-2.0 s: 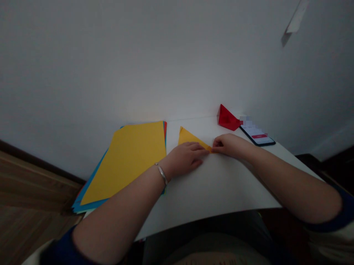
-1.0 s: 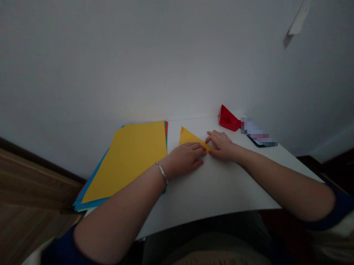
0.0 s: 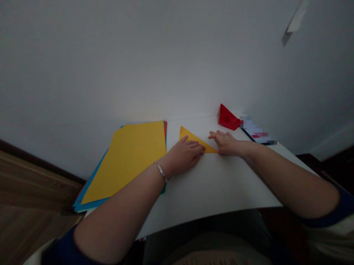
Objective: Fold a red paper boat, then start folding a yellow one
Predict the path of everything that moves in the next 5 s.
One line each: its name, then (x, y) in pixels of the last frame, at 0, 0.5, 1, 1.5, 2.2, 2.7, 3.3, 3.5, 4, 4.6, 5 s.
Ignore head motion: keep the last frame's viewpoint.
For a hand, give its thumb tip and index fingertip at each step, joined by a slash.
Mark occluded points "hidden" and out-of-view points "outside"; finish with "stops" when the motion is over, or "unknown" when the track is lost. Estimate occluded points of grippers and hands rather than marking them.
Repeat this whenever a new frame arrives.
folded yellow origami paper: (190, 141) (189, 141) (190, 141) (190, 141) (191, 139) (192, 137) (192, 132) (192, 133) (198, 139) (202, 141) (199, 144)
left hand: (201, 156)/(205, 155) (206, 159)/(211, 154) (203, 158)/(207, 155) (195, 156)/(202, 154) (191, 146)/(186, 131) (187, 143)/(181, 122) (202, 144)/(184, 114) (204, 143)/(182, 114) (195, 137)/(197, 119) (189, 143)/(195, 131) (184, 141)/(189, 132)
right hand: (220, 151)/(207, 139) (214, 151)/(206, 136) (216, 151)/(205, 139) (221, 151)/(207, 140) (208, 147)/(207, 143) (211, 149)/(208, 144) (204, 149)/(203, 148) (201, 153)/(200, 148) (208, 139)/(203, 123) (213, 132)/(211, 130) (218, 138)/(215, 139)

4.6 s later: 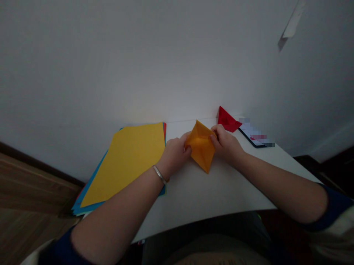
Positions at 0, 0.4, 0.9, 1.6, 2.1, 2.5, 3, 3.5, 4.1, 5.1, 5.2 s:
left hand: (188, 147)/(194, 134) (183, 144)/(189, 136) (187, 147)/(193, 139) (184, 149)/(191, 142) (185, 151)/(189, 145) (193, 150)/(186, 153) (192, 153)/(192, 141) (188, 151)/(190, 141) (186, 156)/(188, 142) (194, 156)/(191, 149) (189, 151)/(194, 143)
right hand: (212, 136)/(210, 134) (217, 142)/(214, 142) (208, 147)/(200, 139) (207, 154)/(198, 153) (211, 154)/(199, 152) (207, 156)/(200, 144) (208, 155)/(197, 149) (208, 155)/(198, 141) (208, 155)/(202, 141) (206, 164)/(200, 141) (207, 162)/(200, 142)

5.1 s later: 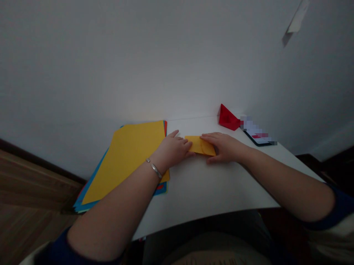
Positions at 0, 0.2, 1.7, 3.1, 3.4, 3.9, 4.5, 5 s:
left hand: (193, 153)/(190, 147) (188, 148)/(194, 140) (182, 145)/(188, 139) (198, 146)/(198, 143) (195, 147)/(197, 142) (193, 144)/(195, 140) (182, 144)/(189, 139) (179, 140)/(186, 137)
right hand: (206, 161)/(200, 138) (207, 160)/(200, 139) (204, 157)/(198, 152) (202, 146)/(199, 145) (205, 143)/(204, 145) (207, 144)/(204, 139) (207, 145)/(202, 143) (212, 142)/(207, 140)

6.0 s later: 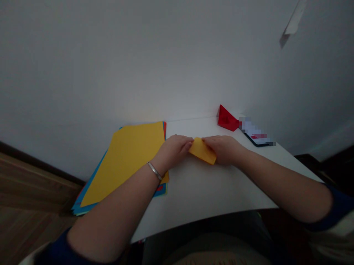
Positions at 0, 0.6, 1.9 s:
left hand: (191, 143)/(194, 143) (192, 155)/(196, 142) (188, 150)/(187, 153)
right hand: (210, 155)/(202, 144) (205, 165)/(195, 150) (210, 147)/(212, 149)

